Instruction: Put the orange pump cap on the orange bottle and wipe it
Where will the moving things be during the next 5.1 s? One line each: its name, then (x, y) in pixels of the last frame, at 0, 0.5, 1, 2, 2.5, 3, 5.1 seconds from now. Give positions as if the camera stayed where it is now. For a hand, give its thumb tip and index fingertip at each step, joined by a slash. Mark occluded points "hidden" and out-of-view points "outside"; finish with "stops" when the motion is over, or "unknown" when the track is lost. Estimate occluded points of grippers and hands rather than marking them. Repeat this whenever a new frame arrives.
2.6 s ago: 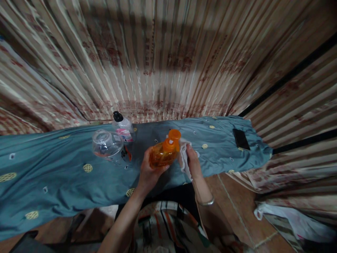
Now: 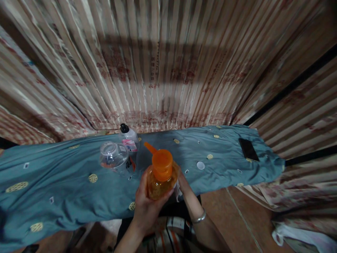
orange pump bottle: (161, 183) (154, 179) (141, 174) (157, 172) (143, 159) (134, 149) (123, 147)
white tissue: (178, 190) (176, 182) (174, 177) (169, 177) (166, 177) stops
large clear plastic bottle: (116, 159) (116, 159) (116, 159) (116, 159) (120, 160) (126, 177) (125, 172)
left hand: (170, 187)/(153, 169) (166, 184)/(148, 171) (153, 180)/(138, 173) (159, 187)/(147, 163) (128, 166)/(117, 161) (133, 181)/(127, 178) (134, 178)/(129, 174)

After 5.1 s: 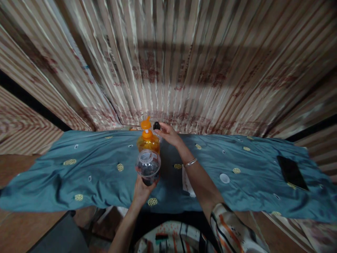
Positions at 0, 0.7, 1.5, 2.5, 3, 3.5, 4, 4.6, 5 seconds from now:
white tissue: (187, 182) (187, 182) (206, 179) (211, 188) stops
small clear bottle with pink label: (158, 136) (203, 161) (247, 196) (198, 169) stops
small black cap: (156, 126) (215, 152) (295, 203) (201, 160) stops
left hand: (153, 174)/(148, 169) (153, 194)/(148, 187) (202, 170)/(197, 162) (200, 172)/(192, 160) stops
right hand: (153, 130)/(153, 128) (211, 156)/(206, 147) (281, 206)/(277, 192) (194, 163)/(196, 155) (196, 166)/(202, 155) (197, 166)/(204, 155) (197, 164)/(203, 158) (196, 166)/(201, 153) (198, 163)/(198, 155)

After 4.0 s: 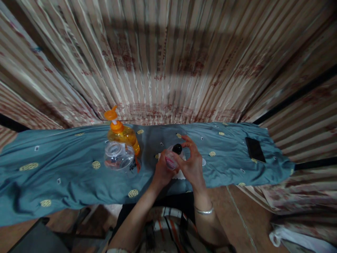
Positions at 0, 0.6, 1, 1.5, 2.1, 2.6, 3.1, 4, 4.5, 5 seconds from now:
large clear plastic bottle: (121, 157) (121, 157) (121, 157) (121, 157) (121, 157) (121, 157) (121, 157) (121, 157) (128, 162) (130, 167)
small black cap: (177, 148) (177, 149) (177, 148) (178, 150) (193, 143) (203, 160) (194, 154) stops
left hand: (178, 161)/(172, 151) (178, 162)/(171, 151) (177, 161)/(171, 151) (178, 162)/(172, 152) (177, 161)/(170, 151) (177, 161)/(169, 151) (179, 163)/(170, 149) (130, 189)/(108, 177) (132, 169)/(125, 163) (135, 190)/(119, 172)
right hand: (171, 152)/(178, 146) (170, 154)/(175, 142) (172, 152)/(173, 144) (172, 152)/(177, 146) (189, 146)/(190, 137) (199, 161)/(201, 156) (193, 162)/(199, 151) (169, 167)/(174, 162) stops

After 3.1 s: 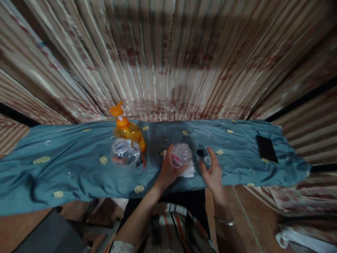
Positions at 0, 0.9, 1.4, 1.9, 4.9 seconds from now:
large clear plastic bottle: (127, 154) (127, 154) (133, 159) (135, 165) (142, 173)
small clear bottle with pink label: (181, 156) (182, 156) (181, 155) (181, 155) (173, 159)
left hand: (184, 161)/(175, 146) (135, 185)/(114, 173) (137, 165)/(130, 159) (140, 186)/(125, 168) (116, 192)/(116, 178)
right hand: (198, 160)/(204, 149) (174, 165)/(179, 159) (174, 165)/(179, 159) (174, 164)/(178, 159) (170, 165)/(176, 154)

